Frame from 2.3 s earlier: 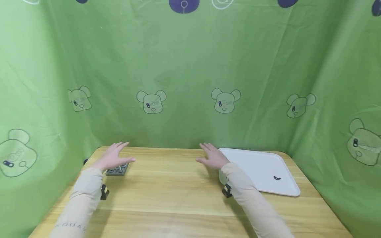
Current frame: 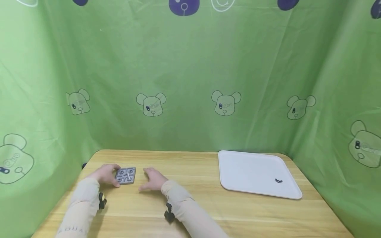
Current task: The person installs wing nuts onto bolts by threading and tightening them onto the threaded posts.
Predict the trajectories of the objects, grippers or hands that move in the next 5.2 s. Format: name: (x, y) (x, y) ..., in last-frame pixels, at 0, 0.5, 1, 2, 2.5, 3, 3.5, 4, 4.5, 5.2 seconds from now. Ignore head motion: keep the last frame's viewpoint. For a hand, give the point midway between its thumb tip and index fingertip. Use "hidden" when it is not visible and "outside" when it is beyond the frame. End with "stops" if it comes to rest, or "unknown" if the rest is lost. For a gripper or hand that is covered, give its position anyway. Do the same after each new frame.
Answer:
gray square bolt board: (126, 175) (133, 181) (141, 185) (175, 191) (192, 194) (199, 197) stops
left hand: (130, 176) (138, 181) (146, 185) (178, 190) (194, 193) (201, 196) stops
right hand: (152, 178) (152, 180) (158, 183) (191, 189) (208, 192) (215, 195) (223, 190) (261, 168) (291, 176) (290, 181)

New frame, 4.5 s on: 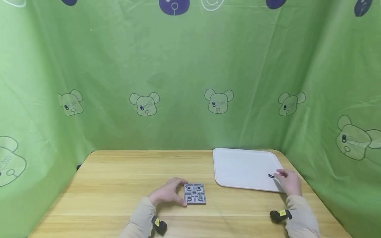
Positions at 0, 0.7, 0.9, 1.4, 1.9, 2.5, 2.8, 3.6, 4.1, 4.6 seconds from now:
black wing nut: (271, 176) (271, 176) (271, 176) (269, 174) (258, 161) (232, 162) (220, 167) (199, 186) (198, 191) (198, 191)
right hand: (284, 171) (282, 176) (282, 177) (281, 174) (269, 162) (244, 161) (233, 166) (212, 184) (211, 187) (211, 188)

